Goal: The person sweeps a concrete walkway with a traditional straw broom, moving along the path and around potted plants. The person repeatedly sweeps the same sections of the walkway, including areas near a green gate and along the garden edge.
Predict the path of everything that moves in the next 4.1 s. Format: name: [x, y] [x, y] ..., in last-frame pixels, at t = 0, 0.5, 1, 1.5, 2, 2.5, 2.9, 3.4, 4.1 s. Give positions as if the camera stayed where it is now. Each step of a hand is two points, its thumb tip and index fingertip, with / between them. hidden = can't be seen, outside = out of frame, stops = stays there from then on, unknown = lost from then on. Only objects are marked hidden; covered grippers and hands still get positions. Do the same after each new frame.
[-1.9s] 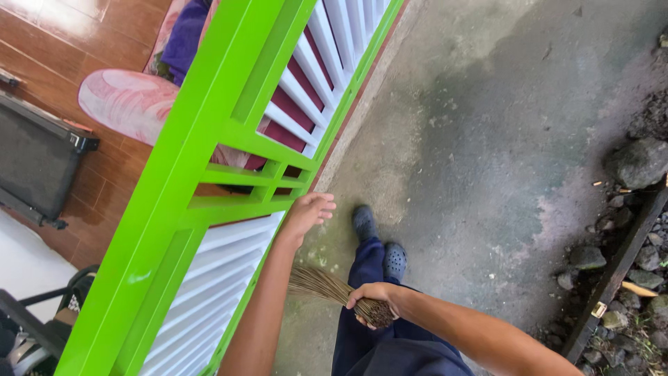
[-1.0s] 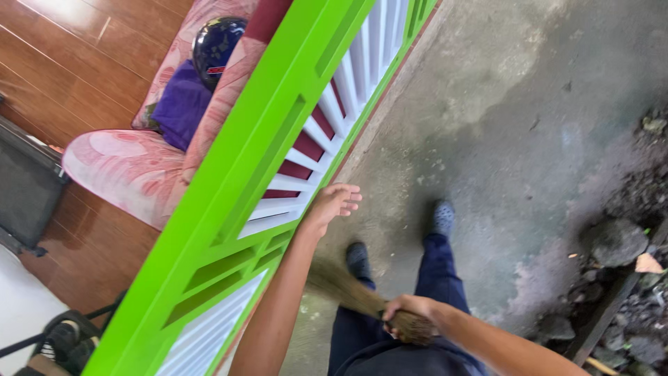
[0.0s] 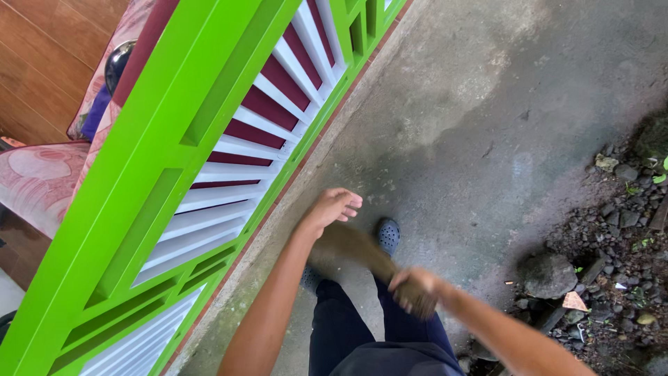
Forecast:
straw broom: [374, 259] [395, 203] [430, 140] [370, 213] [477, 63] [440, 122] [505, 51] outside [575, 4]
left hand: [350, 196]/[357, 199] [323, 184]/[330, 188] [310, 131]/[314, 130] [333, 90]/[338, 90] [331, 63]/[336, 65] [375, 23]/[377, 25] [416, 11]/[416, 15] outside outside
right hand: [395, 279]/[394, 285] [386, 264]/[383, 267] [440, 178]/[442, 188] [406, 223]/[409, 233] [458, 117]/[453, 129] [464, 147]/[460, 153] [503, 99]/[497, 114] [547, 32]/[539, 46] [603, 31]/[593, 44]

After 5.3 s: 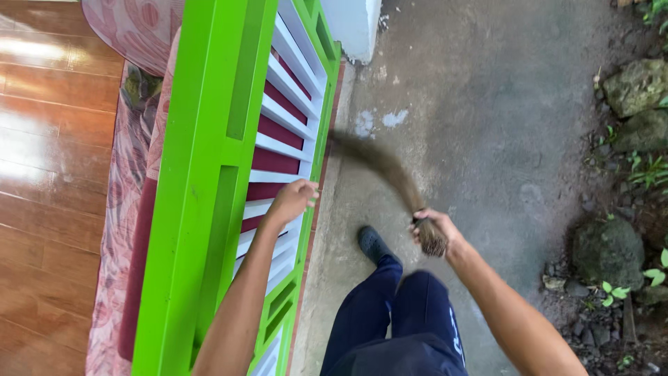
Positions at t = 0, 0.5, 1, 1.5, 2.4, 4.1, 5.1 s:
straw broom: [397, 180] [367, 151] [407, 79] [423, 32] outside [497, 113] outside
left hand: [310, 193]/[316, 191] [323, 164]/[327, 163] [342, 96]/[345, 100] [395, 17]/[397, 24] outside outside outside
right hand: [413, 219]/[411, 228] [383, 181]/[381, 187] [413, 111]/[411, 117] [430, 70]/[430, 79] outside [489, 88]/[484, 85] outside

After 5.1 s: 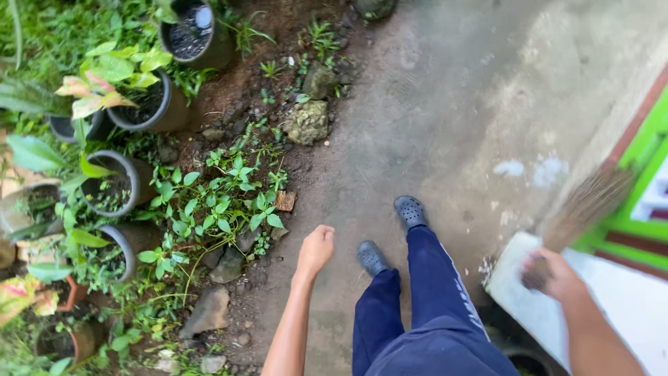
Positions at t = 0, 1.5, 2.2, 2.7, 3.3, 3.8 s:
straw broom: [572, 221] [563, 130] [437, 46] [542, 15] outside outside
left hand: [330, 234]/[334, 233] [431, 72]/[427, 70] outside outside outside outside
right hand: [529, 249]/[530, 260] [586, 197]/[585, 191] [489, 100]/[482, 100] [502, 59]/[504, 68] outside outside

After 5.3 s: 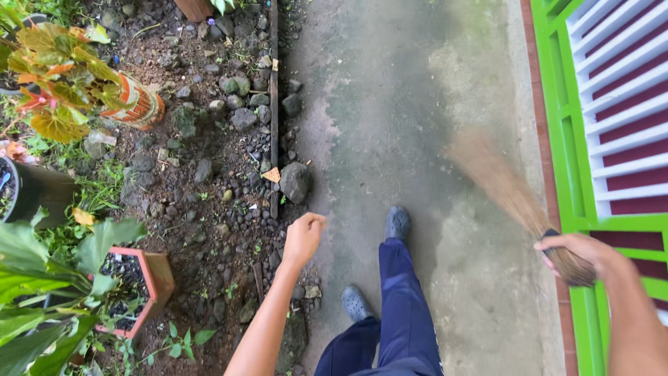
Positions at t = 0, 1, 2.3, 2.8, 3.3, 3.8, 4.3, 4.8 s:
straw broom: [522, 207] [526, 95] [342, 63] [470, 2] outside outside outside outside
left hand: [316, 221]/[321, 219] [344, 130]/[347, 135] [293, 31]/[298, 39] [303, 8]/[305, 14] outside outside outside outside
right hand: [534, 246]/[542, 255] [516, 133]/[521, 137] [358, 90]/[364, 92] [449, 35]/[451, 40] outside outside/[397, 6] outside outside

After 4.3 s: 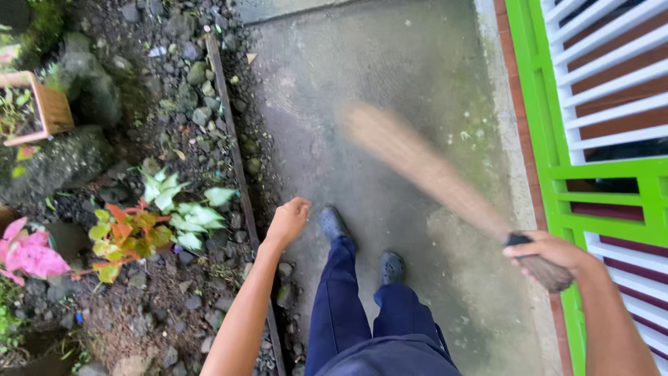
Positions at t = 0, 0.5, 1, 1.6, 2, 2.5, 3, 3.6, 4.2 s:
straw broom: [459, 196] [303, 210] [478, 108] [358, 75] [443, 15] [334, 41] outside outside [549, 37]
left hand: [304, 206]/[307, 203] [253, 157]/[257, 160] [258, 101]/[263, 106] [254, 35]/[258, 42] [265, 27]/[270, 34] outside outside outside outside
right hand: [505, 252]/[506, 252] [325, 254]/[329, 254] [471, 149]/[472, 156] [411, 102]/[407, 103] [427, 59]/[428, 65] [357, 68]/[361, 72] [462, 3]/[453, 17] outside [528, 15]/[513, 15]

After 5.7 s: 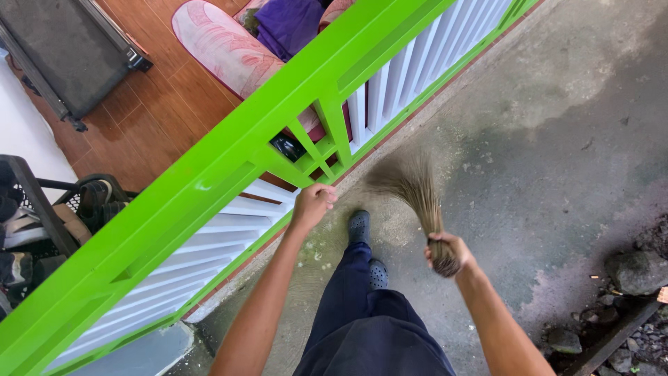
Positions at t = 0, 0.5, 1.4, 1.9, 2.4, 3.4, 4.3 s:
straw broom: [426, 209] [409, 193] [478, 149] [484, 158] [570, 105] [625, 11] outside
left hand: [326, 192]/[334, 192] [322, 161]/[328, 162] [412, 104]/[412, 111] [488, 75]/[488, 80] [535, 46]/[529, 55] outside outside
right hand: [432, 234]/[428, 239] [429, 213]/[427, 223] [480, 170]/[478, 181] [498, 179]/[492, 187] [548, 118]/[536, 122] [618, 31]/[606, 44] outside

